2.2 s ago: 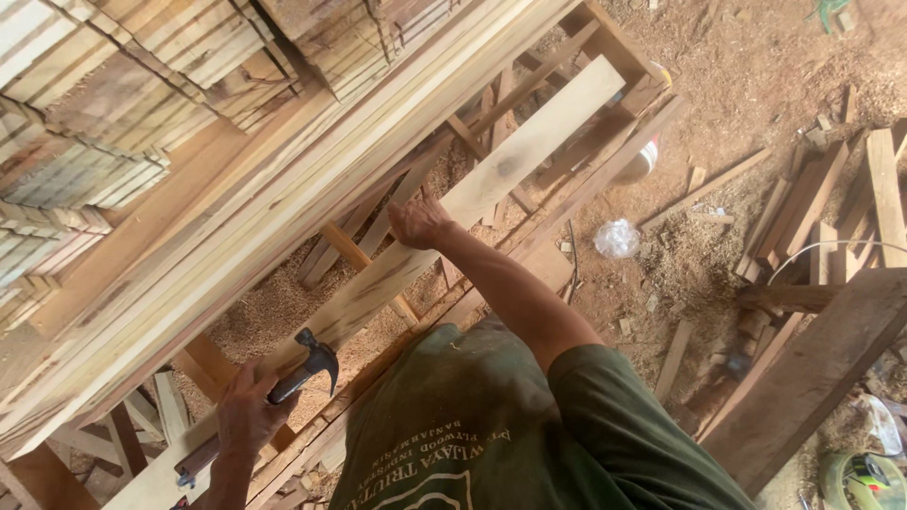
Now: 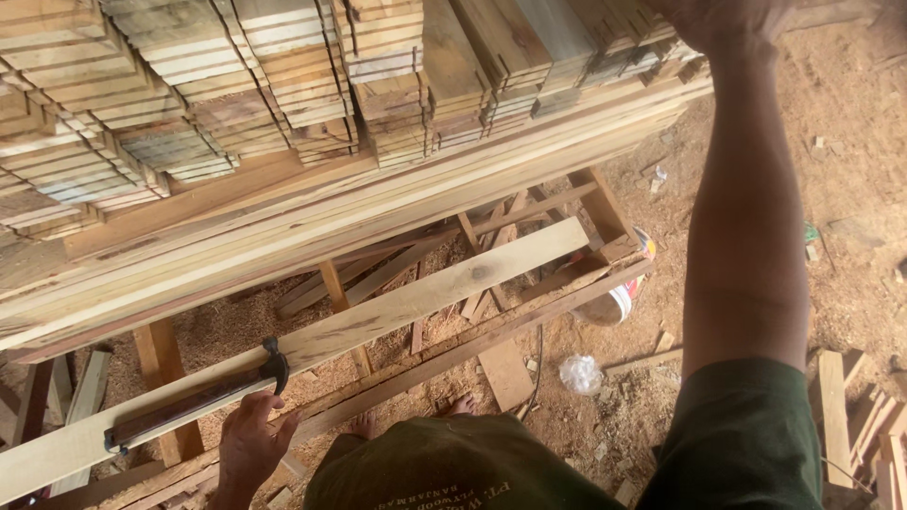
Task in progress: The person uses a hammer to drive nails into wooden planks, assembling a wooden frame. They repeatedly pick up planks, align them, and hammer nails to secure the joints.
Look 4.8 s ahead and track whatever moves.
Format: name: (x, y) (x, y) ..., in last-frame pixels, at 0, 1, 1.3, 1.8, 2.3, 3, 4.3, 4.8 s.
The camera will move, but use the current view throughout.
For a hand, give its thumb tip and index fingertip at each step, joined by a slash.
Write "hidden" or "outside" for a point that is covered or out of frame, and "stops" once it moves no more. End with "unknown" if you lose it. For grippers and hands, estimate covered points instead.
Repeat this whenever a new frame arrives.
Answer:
short wooden board with slotted ends: hidden (670, 105) (669, 77) (606, 72) (528, 170) (540, 268) (553, 306) (575, 296)
left hand: (298, 416)/(279, 407) (394, 320)/(394, 297) (521, 173)/(518, 154) (604, 43)/(573, 30) (491, 252)/(508, 279) (458, 303)/(472, 300) (488, 353)/(485, 300) (515, 348)/(507, 295)

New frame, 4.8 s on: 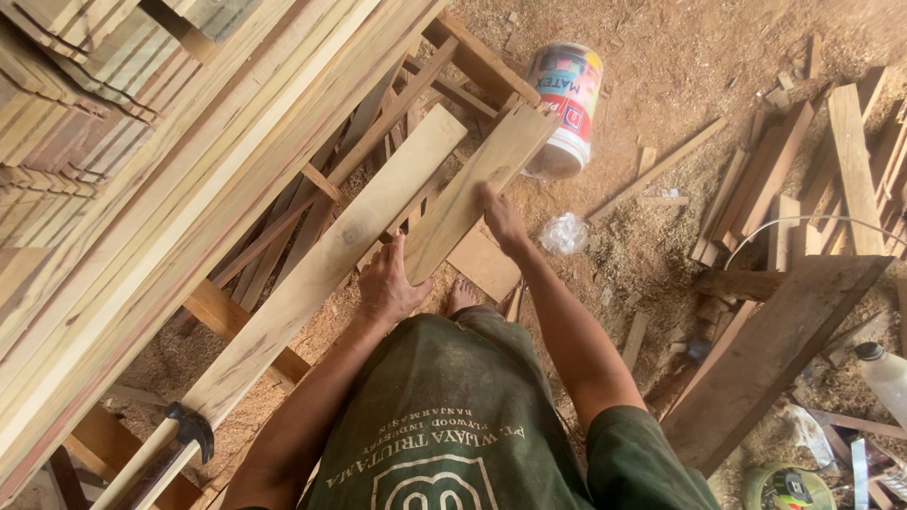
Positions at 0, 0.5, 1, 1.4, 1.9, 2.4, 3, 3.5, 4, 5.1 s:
left hand: (432, 280)/(397, 229) (437, 271)/(401, 221) (440, 275)/(404, 224) (443, 275)/(406, 223) (424, 305)/(390, 255) (428, 301)/(391, 256) (429, 295)/(394, 251) (427, 303)/(376, 252) (409, 313)/(365, 274) (424, 299)/(389, 253)
right hand: (485, 175)/(475, 188) (478, 174)/(497, 211) (484, 176)/(497, 214) (486, 176)/(501, 212) (493, 174)/(506, 209) (496, 176)/(502, 204) (490, 169)/(502, 203) (488, 166)/(495, 196) (527, 242)/(523, 260) (492, 366)/(488, 360)

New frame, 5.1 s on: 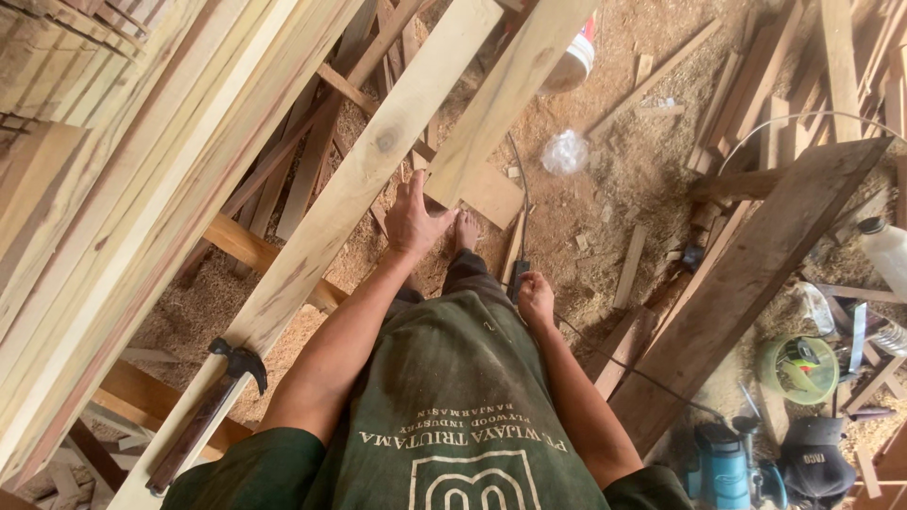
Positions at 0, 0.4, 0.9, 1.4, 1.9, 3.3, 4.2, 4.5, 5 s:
left hand: (459, 208)/(418, 159) (458, 205)/(417, 158) (457, 208)/(415, 162) (448, 212)/(426, 164) (429, 200)/(437, 204) (433, 149)/(433, 158) (426, 147)/(436, 151) stops
right hand: (526, 275)/(519, 270) (507, 252)/(501, 245) (482, 230)/(478, 225) (465, 211)/(460, 207) (446, 208)/(441, 213) (464, 159)/(483, 123) (461, 104)/(534, 81) (470, 112)/(534, 86) (459, 119)/(490, 76)

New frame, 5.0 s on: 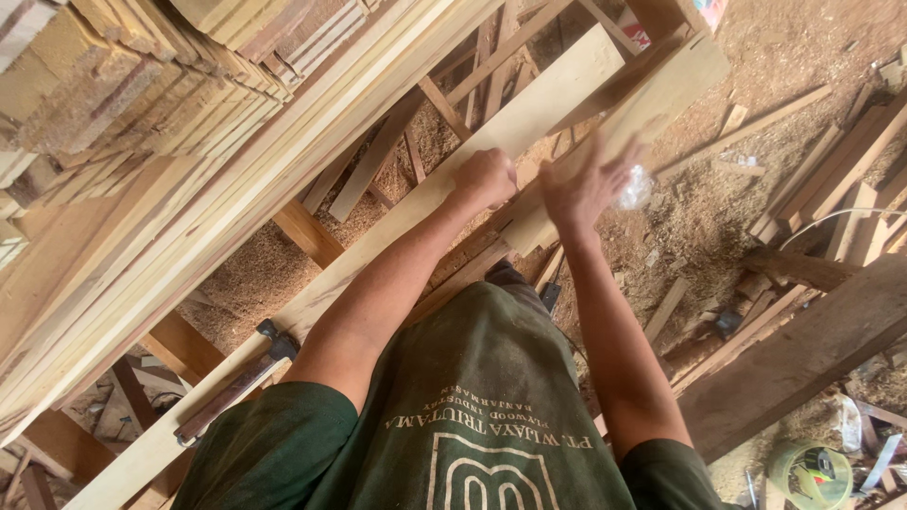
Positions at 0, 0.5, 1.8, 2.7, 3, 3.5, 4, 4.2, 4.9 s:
claw hammer with dark handle: (235, 385) (235, 385) (235, 385) (345, 308) (453, 234) (465, 225) (470, 223) stops
left hand: (506, 184)/(511, 186) (504, 183)/(505, 191) (279, 276)/(273, 270) (364, 306)/(366, 295) (467, 232)/(471, 195) (472, 224)/(484, 192) (479, 224)/(491, 188) stops
right hand: (544, 165)/(589, 133) (515, 199)/(516, 205) (491, 166)/(509, 185) (513, 179)/(517, 191) (509, 183)/(514, 197) stops

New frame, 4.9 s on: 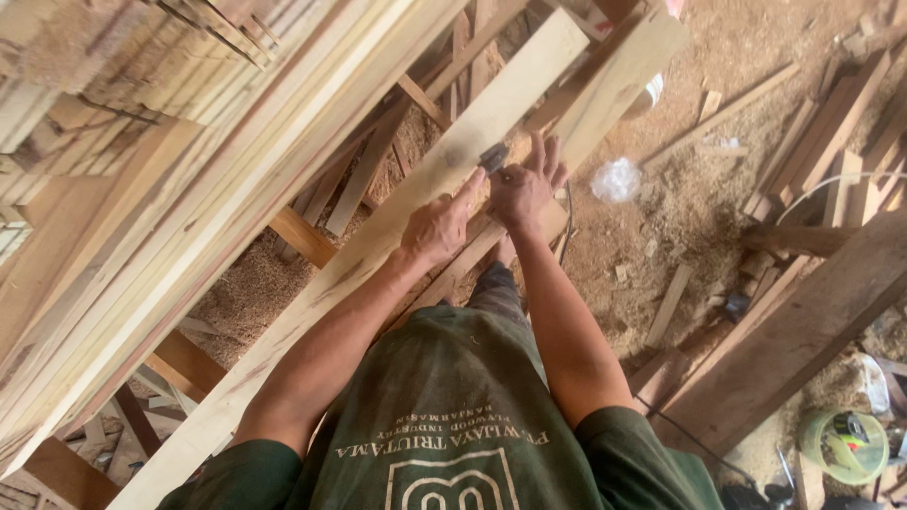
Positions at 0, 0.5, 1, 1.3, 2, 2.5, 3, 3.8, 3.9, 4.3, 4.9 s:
claw hammer with dark handle: (458, 201) (469, 204) (463, 214) (471, 204) (474, 200) (477, 201) (430, 210) (400, 269) (398, 277) (385, 281) (379, 291)
left hand: (467, 208)/(475, 171) (473, 210)/(479, 176) (470, 212)/(482, 180) (472, 213)/(481, 183) (478, 206)/(487, 175) (474, 211)/(482, 181) (440, 220)/(439, 181) (411, 270)/(408, 233) (407, 279)/(404, 241) (394, 286)/(387, 245) (392, 294)/(386, 254)
right hand: (496, 173)/(500, 182) (533, 177)/(577, 167) (534, 176)/(578, 163) (535, 176)/(577, 166) (535, 171)/(576, 161) (533, 176)/(577, 166) (486, 228)/(542, 182) (485, 228)/(538, 177) (487, 228)/(546, 178) (486, 231)/(528, 176) (514, 186)/(569, 160)

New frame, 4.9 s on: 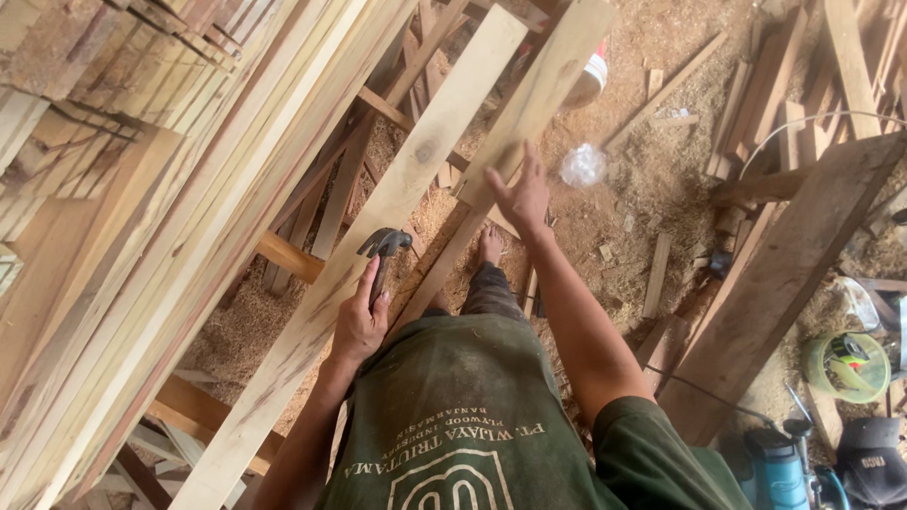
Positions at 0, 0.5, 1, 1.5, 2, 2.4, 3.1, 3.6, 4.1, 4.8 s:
claw hammer with dark handle: (371, 286) (375, 283) (373, 279) (341, 298) (322, 318) (191, 397) hidden hidden hidden hidden
long pale plank with a knot: (344, 272) (344, 272) (344, 272) (344, 272) (344, 272) (344, 272) (344, 272) (344, 272) (339, 274) (412, 302)
short wooden board with slotted ends: (539, 102) (539, 96) (538, 96) (553, 95) outside outside outside hidden hidden hidden
left hand: (386, 294)/(373, 255) (390, 289)/(375, 250) (386, 286)/(371, 248) (357, 297)/(335, 261) (341, 311)/(324, 274) (216, 366)/(172, 340) outside (277, 383)/(208, 345) (286, 410)/(247, 370) (375, 404)/(337, 372)
right hand: (484, 173)/(531, 140) (491, 127)/(553, 105) (482, 125)/(552, 98) (527, 117)/(575, 85) outside outside (325, 146)/(310, 118) (409, 200)/(413, 206) (395, 176)/(391, 193) (495, 166)/(490, 182)

